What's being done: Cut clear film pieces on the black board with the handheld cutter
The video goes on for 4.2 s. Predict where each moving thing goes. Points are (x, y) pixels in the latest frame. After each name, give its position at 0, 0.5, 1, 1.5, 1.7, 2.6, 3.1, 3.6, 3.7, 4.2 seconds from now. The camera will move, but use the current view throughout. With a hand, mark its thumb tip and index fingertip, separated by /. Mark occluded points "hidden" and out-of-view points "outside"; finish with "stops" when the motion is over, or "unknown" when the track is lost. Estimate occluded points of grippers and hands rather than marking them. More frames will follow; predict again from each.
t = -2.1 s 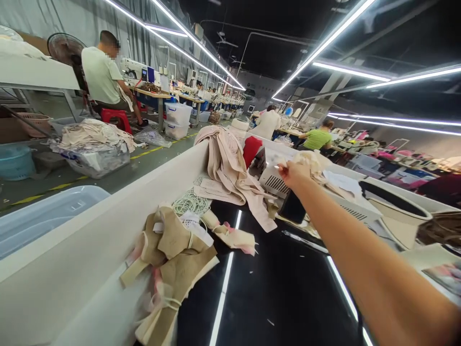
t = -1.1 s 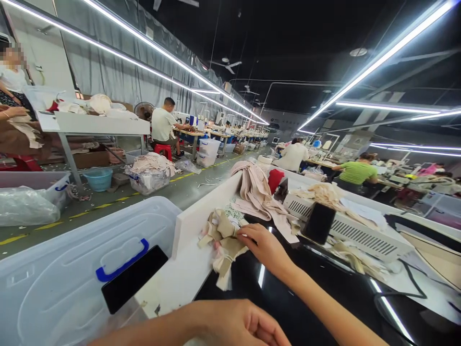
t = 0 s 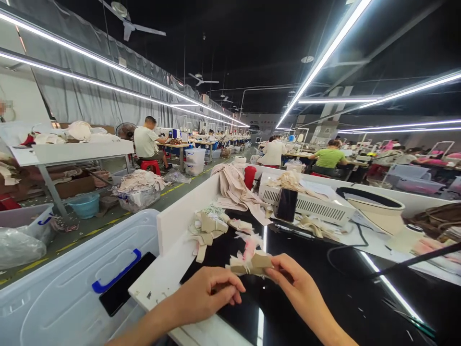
beige cut fabric and film stack: (254, 263) (279, 284) (298, 296) (290, 291) (294, 292) (291, 298) (296, 302) stops
pink and white fabric pieces: (250, 247) (279, 261) (272, 265) hidden hidden hidden hidden hidden hidden hidden
white tie string: (247, 265) (277, 285) (290, 278) (291, 272) (297, 275) (292, 280) (297, 287) (296, 290) (293, 288) (298, 286)
left hand: (237, 291)/(243, 296) (203, 237)/(207, 238) (310, 316)/(297, 285) (323, 292)/(317, 281) (326, 293)/(319, 282) (321, 293)/(322, 284) (321, 305)/(319, 307) (319, 303)/(318, 307) (319, 303)/(315, 305) (319, 301)/(314, 300)
right hand: (267, 266)/(268, 272) (304, 295)/(303, 302) (319, 303)/(297, 293) (325, 313)/(319, 292) (330, 302)/(315, 290) (316, 292)/(307, 288) (325, 298)/(310, 285) (327, 304)/(309, 288) (323, 301)/(309, 288) (323, 295)/(310, 289)

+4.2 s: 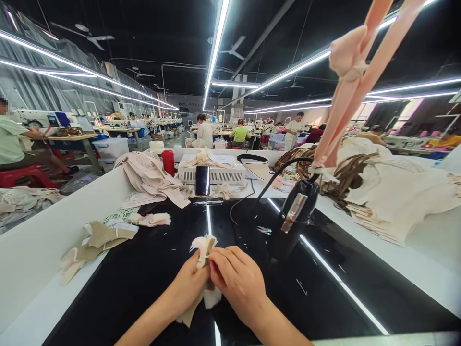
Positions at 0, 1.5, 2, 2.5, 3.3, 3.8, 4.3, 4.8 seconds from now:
beige cut fabric and film stack: (202, 273) (197, 284) (206, 283) (202, 281) (197, 276) (194, 278) (194, 278) (193, 282)
white tie string: (204, 258) (222, 251) (157, 247) (96, 271) stops
left hand: (215, 264)/(214, 263) (209, 281)/(220, 268) (216, 252)/(217, 258) unknown
right hand: (213, 259)/(205, 259) (226, 243)/(229, 252) (157, 238)/(164, 247) (187, 235)/(183, 236) (211, 280)/(199, 268) (209, 279)/(197, 269) (203, 280)/(196, 270) (203, 275)/(189, 266)

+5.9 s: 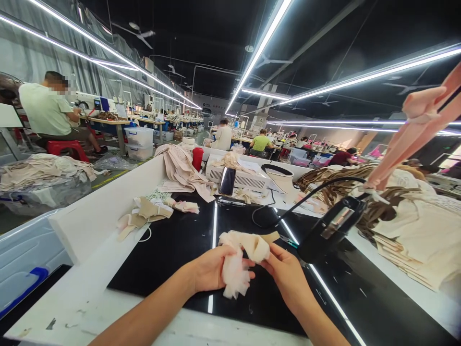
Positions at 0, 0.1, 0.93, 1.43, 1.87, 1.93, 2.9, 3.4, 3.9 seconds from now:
beige cut fabric and film stack: (254, 245) (258, 248) (304, 292) (304, 291) (304, 282) (304, 283) (307, 290) (305, 294) (316, 298)
pink and white fabric pieces: (235, 271) (232, 272) (237, 265) (237, 262) (236, 261) (235, 261) (268, 226) (314, 220) (318, 226)
left hand: (238, 253)/(248, 256) (237, 256)/(248, 255) (230, 260)/(242, 245) (227, 267)/(236, 244) (222, 261)/(223, 242) (221, 260)/(222, 241) (252, 203)/(249, 204) (289, 201)/(286, 203) (256, 220)/(255, 216)
right hand: (258, 245)/(251, 244) (264, 247)/(256, 244) (317, 295)/(301, 284) (314, 296)/(301, 286) (319, 286)/(301, 280) (318, 287)/(301, 284) (317, 287)/(306, 298) (314, 292)/(303, 300) (325, 298)/(312, 298)

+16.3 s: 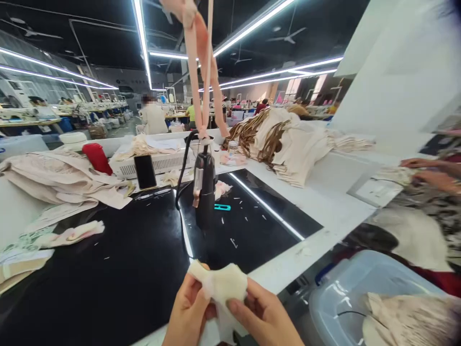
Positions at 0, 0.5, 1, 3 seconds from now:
beige cut fabric and film stack: (220, 285) (229, 288) (241, 286) (229, 278)
right hand: (228, 301)/(217, 286) (249, 302)/(235, 299) (251, 289)/(251, 299) unknown

